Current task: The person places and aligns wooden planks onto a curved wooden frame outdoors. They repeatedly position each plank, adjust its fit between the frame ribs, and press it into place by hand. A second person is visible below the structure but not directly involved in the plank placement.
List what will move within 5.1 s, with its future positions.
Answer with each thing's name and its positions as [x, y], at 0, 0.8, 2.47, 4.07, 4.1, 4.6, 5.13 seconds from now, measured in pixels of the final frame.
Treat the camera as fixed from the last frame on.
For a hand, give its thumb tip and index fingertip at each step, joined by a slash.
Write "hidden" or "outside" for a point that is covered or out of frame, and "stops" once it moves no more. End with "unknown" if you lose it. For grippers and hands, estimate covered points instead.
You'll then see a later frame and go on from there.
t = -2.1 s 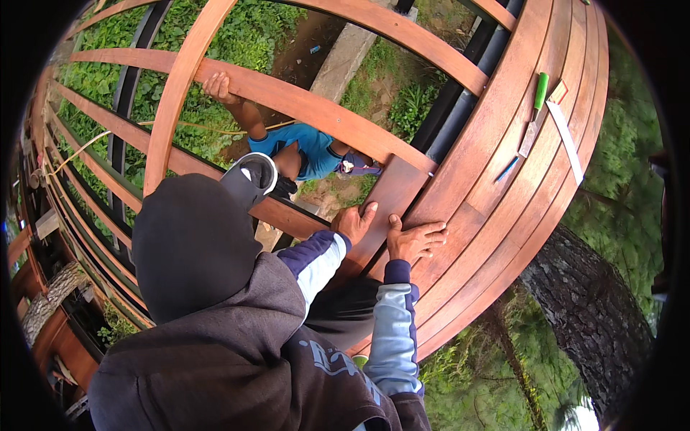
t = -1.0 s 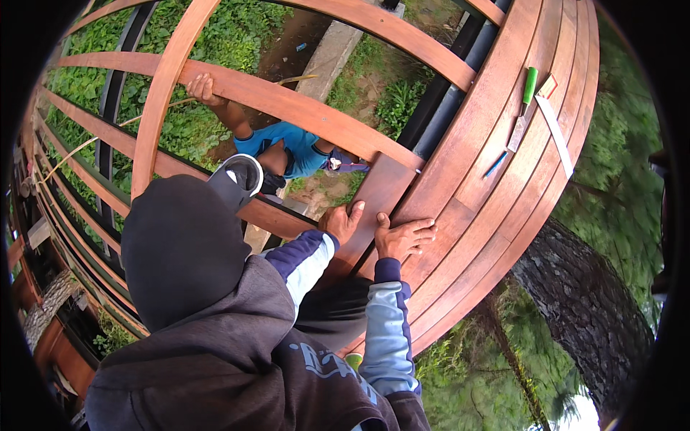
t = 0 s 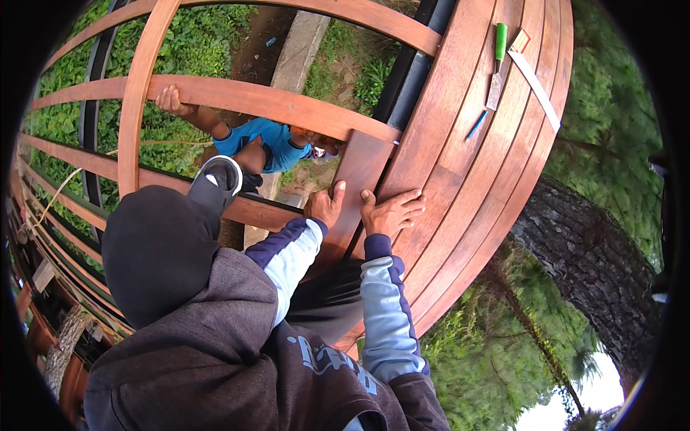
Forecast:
long reddish-brown wooden plank: [356, 185] [353, 188] [350, 191] [314, 281] [313, 281] [317, 284] [305, 304]
left hand: [342, 182]/[333, 195] [340, 182]/[332, 194] [340, 184]/[332, 194] [348, 165]/[333, 166] [350, 165]/[334, 164] [348, 197]/[337, 188] [333, 213]/[326, 192]

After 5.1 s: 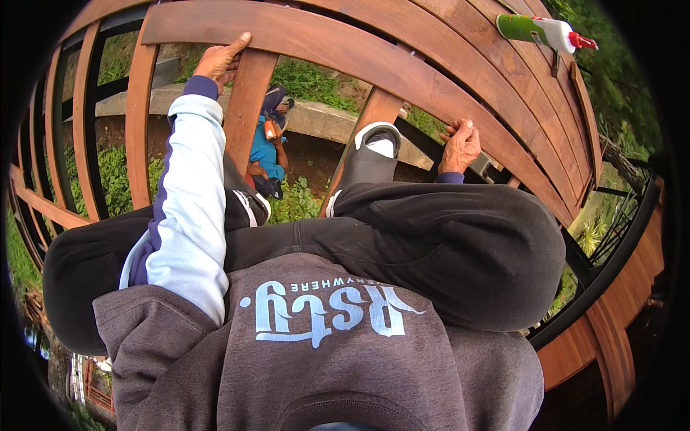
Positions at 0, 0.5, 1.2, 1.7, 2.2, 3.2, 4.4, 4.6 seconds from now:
long reddish-brown wooden plank: [415, 84] [402, 86] [419, 84] [420, 100] [401, 89] [411, 91] [371, 119] [404, 143]
left hand: [250, 36]/[247, 48] [240, 38]/[236, 53] [245, 38]/[240, 50] [232, 38]/[224, 55] [224, 35]/[218, 52] [241, 39]/[240, 42] [291, 8]/outside [312, 7]/outside
right hand: [462, 121]/[460, 119] [453, 128]/[450, 109] [453, 120]/[449, 103] [447, 126]/[446, 110] [423, 128]/[420, 106] [426, 112]/[408, 110] [477, 103]/[490, 96] [471, 106]/[485, 99]

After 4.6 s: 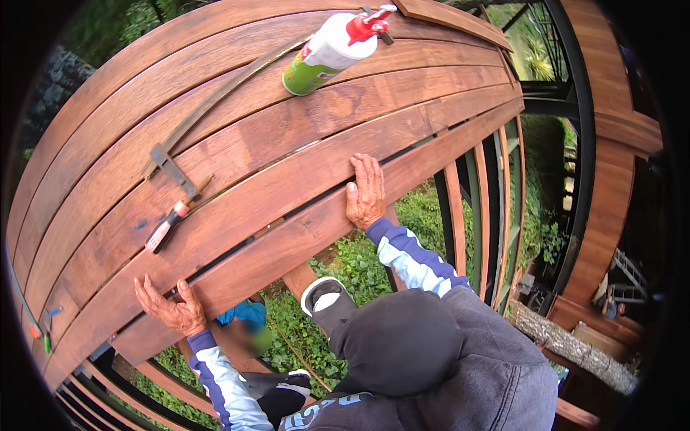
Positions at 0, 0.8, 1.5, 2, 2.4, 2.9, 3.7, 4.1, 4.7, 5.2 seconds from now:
long reddish-brown wooden plank: [343, 211] [342, 193] [418, 143] [418, 143] [418, 143] [418, 143] [418, 143] [418, 143] [418, 143] [421, 122]
left hand: [182, 280]/[145, 275] [157, 312]/[131, 294] outside/[193, 427] unknown
right hand: [352, 184]/[356, 160] [358, 243]/[359, 223] outside outside [489, 418]/[464, 412] [598, 280]/[577, 288] [599, 83]/[583, 84] [582, 106]/[571, 106] [489, 111]/[487, 116] [447, 141]/[446, 160]

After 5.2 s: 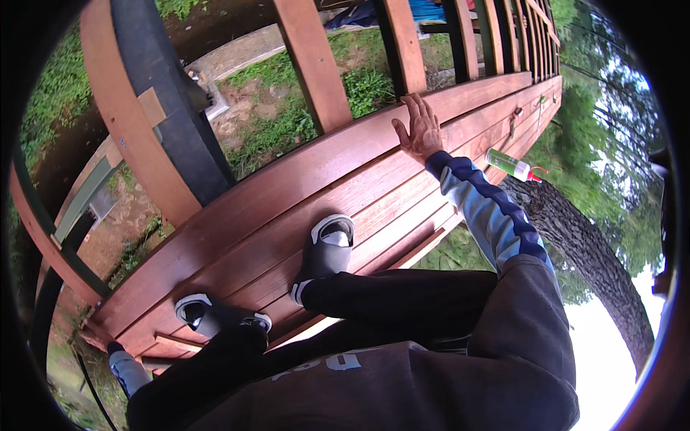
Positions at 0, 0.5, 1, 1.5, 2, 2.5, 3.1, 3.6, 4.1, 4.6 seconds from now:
long reddish-brown wooden plank: [361, 140] [361, 145] [348, 149] [348, 149] [348, 150] [345, 154] [343, 153] [306, 175] [302, 168] [307, 161]
left hand: [84, 317]/[78, 330] [87, 328]/[81, 326] [89, 332]/[86, 331] [88, 331]/[86, 333] [84, 315]/[83, 319] [76, 290]/[73, 297] [75, 275]/[70, 282] [95, 320]/[91, 325] [83, 324]/[91, 322] [80, 324]/[93, 324]
right hand: [396, 122]/[405, 98] [386, 119]/[417, 127] [393, 118]/[419, 126] [394, 117]/[420, 125] [388, 113]/[417, 116] [385, 113]/[413, 112] [380, 114]/[414, 111] [411, 108]/[417, 103] [413, 102]/[414, 95] [410, 102]/[414, 97]

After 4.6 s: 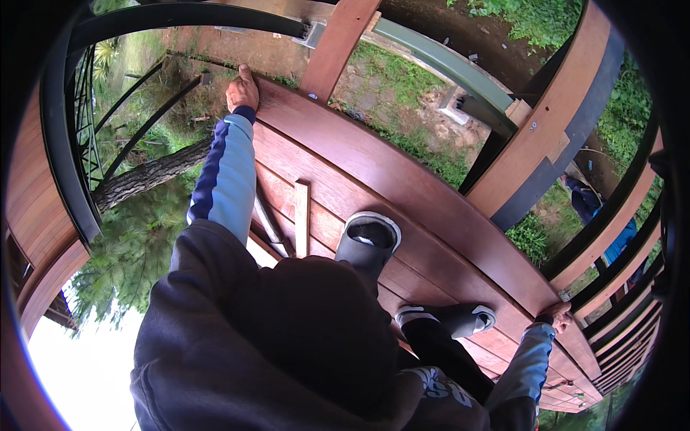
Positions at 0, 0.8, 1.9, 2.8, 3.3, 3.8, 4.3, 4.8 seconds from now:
long reddish-brown wooden plank: [485, 246] [488, 247] [490, 244] [477, 255] [469, 244] [483, 250] [482, 251] [481, 245]
left hand: [243, 64]/[245, 81] [243, 63]/[242, 80] [242, 65]/[240, 76] [227, 66]/[218, 76] [233, 60]/[230, 75] [235, 63]/[233, 78] stops
right hand: [560, 308]/[564, 308] [563, 301]/[567, 312] [561, 299]/[566, 308] [597, 251]/[586, 255] [520, 223]/[522, 222] [506, 229]/[509, 227] [506, 228]/[508, 226] [508, 221]/[510, 222]

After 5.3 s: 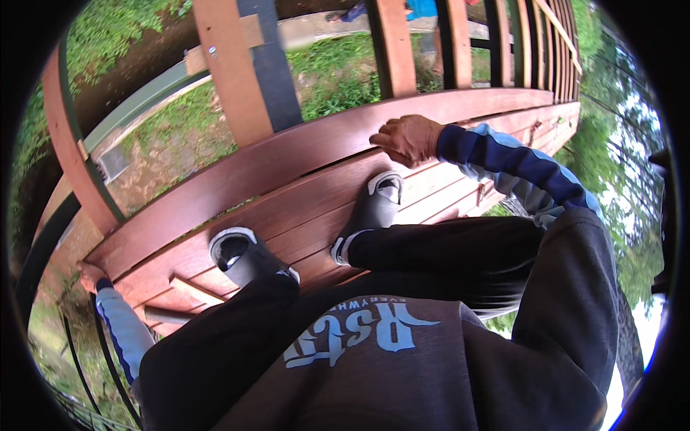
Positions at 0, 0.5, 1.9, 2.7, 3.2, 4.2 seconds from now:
long reddish-brown wooden plank: [345, 131] [369, 125] stops

